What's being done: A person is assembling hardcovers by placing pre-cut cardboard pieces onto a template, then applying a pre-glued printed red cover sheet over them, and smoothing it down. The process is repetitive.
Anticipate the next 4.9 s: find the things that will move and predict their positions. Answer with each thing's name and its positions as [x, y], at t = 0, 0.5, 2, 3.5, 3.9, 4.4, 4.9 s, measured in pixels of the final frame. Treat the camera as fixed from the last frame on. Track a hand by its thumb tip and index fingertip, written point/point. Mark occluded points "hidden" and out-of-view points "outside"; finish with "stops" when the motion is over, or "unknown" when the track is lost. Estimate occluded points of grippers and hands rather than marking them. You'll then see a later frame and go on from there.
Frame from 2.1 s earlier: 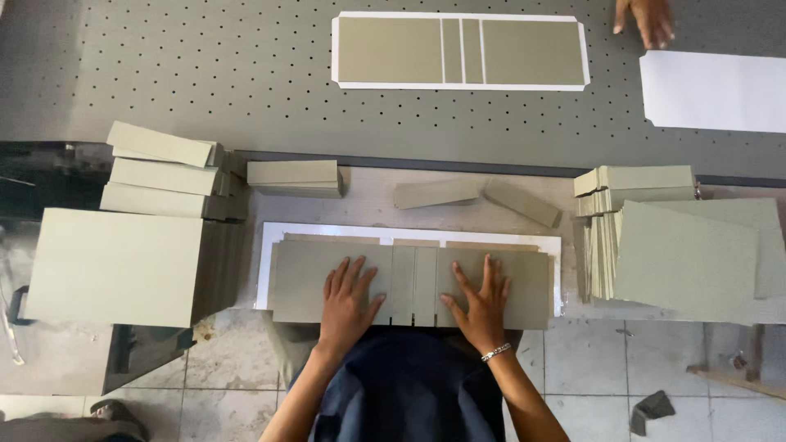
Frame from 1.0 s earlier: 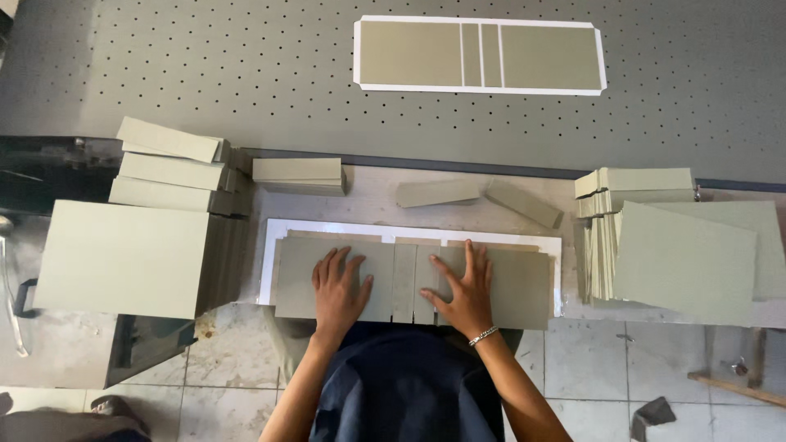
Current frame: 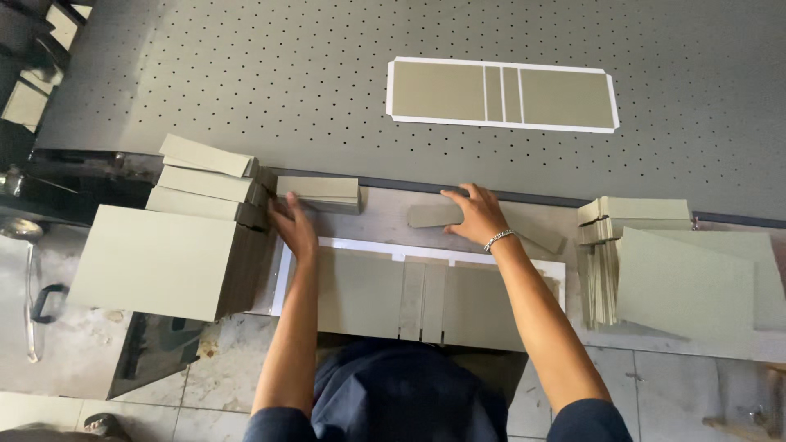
stack of narrow cardboard strips: [318, 193] [355, 200] [384, 208] [384, 208] [384, 208] [403, 211] [386, 209]
small bundle of cardboard strips: hidden hidden hidden hidden [390, 197] [465, 203] [463, 219]
thin cardboard strip: [440, 215] [452, 219] [439, 194] stops
thin cardboard strip: [531, 233] [531, 233] [530, 221] [488, 221] hidden hidden hidden
left hand: [290, 195]/[272, 199] [332, 195]/[323, 200] [346, 247]/[335, 236] [353, 265]/[354, 254] [348, 265]/[349, 254] [403, 225]/[394, 199] [439, 234]/[445, 204]
right hand: [445, 233]/[442, 195] [464, 236]/[463, 214] [525, 238]/[543, 220] [404, 229]/[403, 187] [412, 220]/[410, 199] [491, 224]/[486, 202] [489, 234]/[480, 211]

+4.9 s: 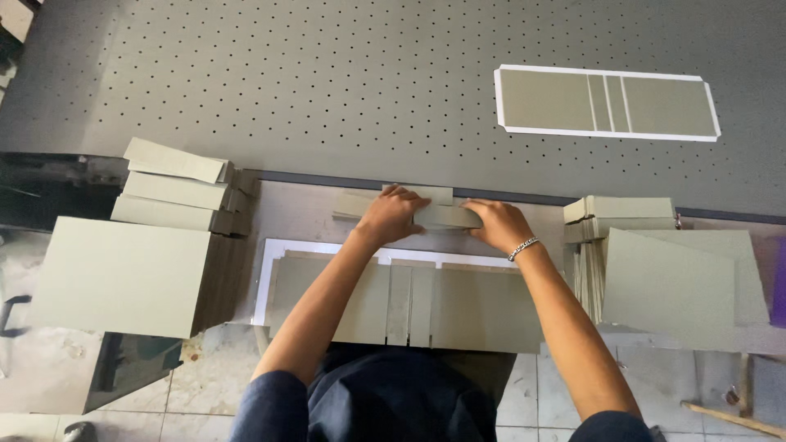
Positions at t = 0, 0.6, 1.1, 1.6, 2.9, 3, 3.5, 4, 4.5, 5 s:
left hand: [423, 233]/[429, 203] [425, 231]/[431, 208] [424, 235]/[428, 191] [418, 235]/[424, 187] [405, 301]/[398, 274] [405, 303]/[402, 273] [408, 300]/[400, 272] [404, 303]/[401, 275] [404, 291]/[399, 271] [397, 293]/[391, 266]
right hand: [474, 232]/[464, 209] [461, 237]/[454, 204] [461, 236]/[455, 204] [461, 236]/[465, 191] [418, 307]/[427, 278] [417, 306]/[426, 277] [427, 301]/[436, 276] [435, 296]/[440, 282] stops

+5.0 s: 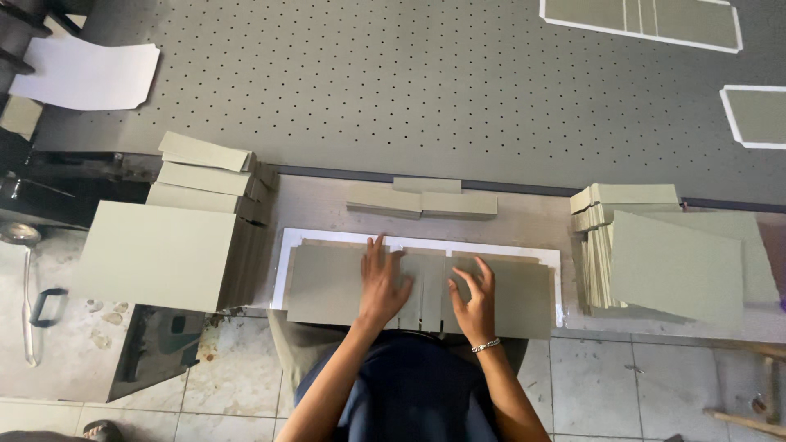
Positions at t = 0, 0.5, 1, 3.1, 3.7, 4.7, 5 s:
red printed cover sheet: [86, 74] [86, 74] [86, 74] [547, 134] [408, 307] [411, 292] [409, 294]
left hand: [409, 281]/[403, 254] [344, 275]/[329, 254] [347, 269]/[322, 243] [316, 210]/[298, 186] [274, 283]/[272, 271] [287, 272]/[289, 248] [284, 277]/[284, 253]
right hand: [451, 282]/[454, 270] [442, 246]/[447, 227] [299, 163]/[291, 139] outside [549, 300]/[550, 287] [549, 290]/[548, 271] [548, 290]/[545, 271]

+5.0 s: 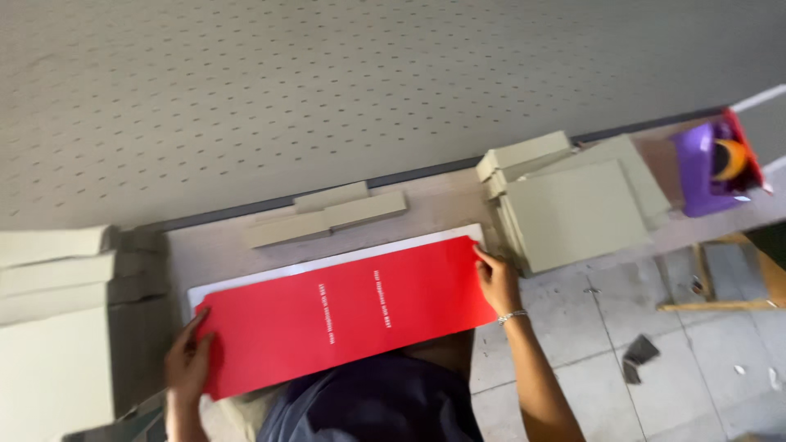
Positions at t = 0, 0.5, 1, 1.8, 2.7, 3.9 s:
red printed cover sheet: [346, 311] [331, 324] [324, 326] [337, 309] [326, 312] [337, 315]
left hand: [209, 335]/[202, 310] [215, 337]/[214, 305] [211, 336]/[211, 303] [223, 330]/[211, 302] [310, 297]/[281, 278] [354, 348]/[366, 328]
right hand: [480, 262]/[474, 244] [486, 265]/[477, 247] [485, 264]/[477, 246] [299, 326]/[289, 297] [440, 259]/[454, 230] [404, 328]/[366, 317]

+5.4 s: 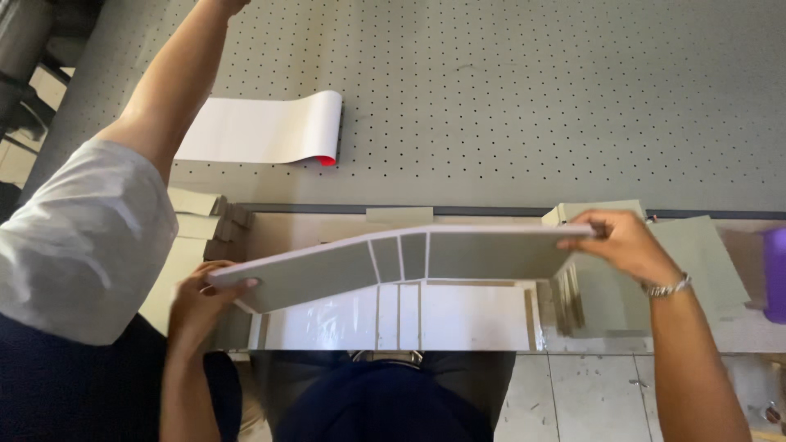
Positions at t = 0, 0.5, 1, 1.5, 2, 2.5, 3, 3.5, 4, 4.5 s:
red printed cover sheet: [400, 249] [523, 151] [683, 152] stops
grey cardboard panel: [307, 277] [458, 169] [646, 160] stops
grey cardboard panel: [497, 255] [597, 133] [732, 137] [732, 137] [732, 137] [732, 137] [732, 137] [732, 137] [732, 137] hidden
cardboard spine strip: [388, 259] [519, 155] [684, 148] [684, 148] [684, 148] [684, 148] [684, 148] [684, 148] [684, 148] hidden
cardboard spine strip: [414, 257] [536, 151] [699, 145] [699, 145] [699, 145] [699, 145] [699, 145] [699, 145] [699, 145] hidden
grey cardboard panel: [620, 289] [620, 289] [620, 289] [634, 285] [488, 340] [477, 325] stops
grey cardboard panel: [178, 270] [178, 270] [178, 270] [178, 270] [178, 270] [178, 270] [195, 285] [249, 294] [318, 322] [317, 319]
left hand: [251, 283]/[242, 272] [392, 148]/[391, 152] [444, 131]/[415, 118] [372, 342]/[373, 328] [357, 384]/[361, 380] [322, 358]/[325, 345] [220, 336]/[159, 300] [285, 353]/[295, 326] [357, 365]/[376, 332] [371, 362]/[372, 323]
right hand: [563, 247]/[562, 236] [661, 85]/[702, 61] [709, 287]/[743, 275] [615, 334]/[606, 295] [471, 362]/[457, 344] [466, 360]/[448, 333] [464, 362]/[447, 330] [442, 369]/[447, 330] [432, 365]/[452, 317] [438, 292]/[454, 258]

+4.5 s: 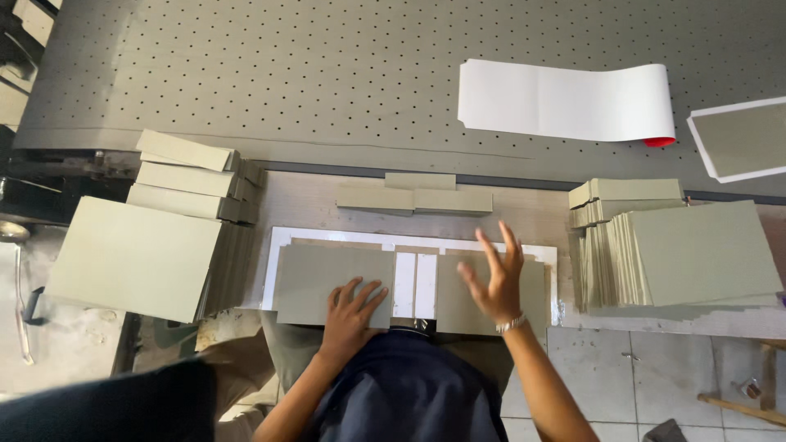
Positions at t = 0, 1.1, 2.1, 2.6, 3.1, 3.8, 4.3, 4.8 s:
cardboard spine strip: hidden [441, 281] [426, 290] stops
left hand: [383, 329]/[386, 291] [393, 303]/[396, 264] [406, 299]/[411, 270] [407, 301]/[410, 270] [402, 296]/[404, 266] [386, 295]/[381, 269] [417, 289]/[411, 258] [401, 283]/[399, 253]
right hand: [458, 265]/[478, 231] [439, 308]/[446, 284] [421, 295]/[428, 262] [422, 300]/[425, 266] [429, 293]/[433, 263] [447, 295]/[454, 271] [421, 291]/[432, 257] [424, 287]/[438, 253]

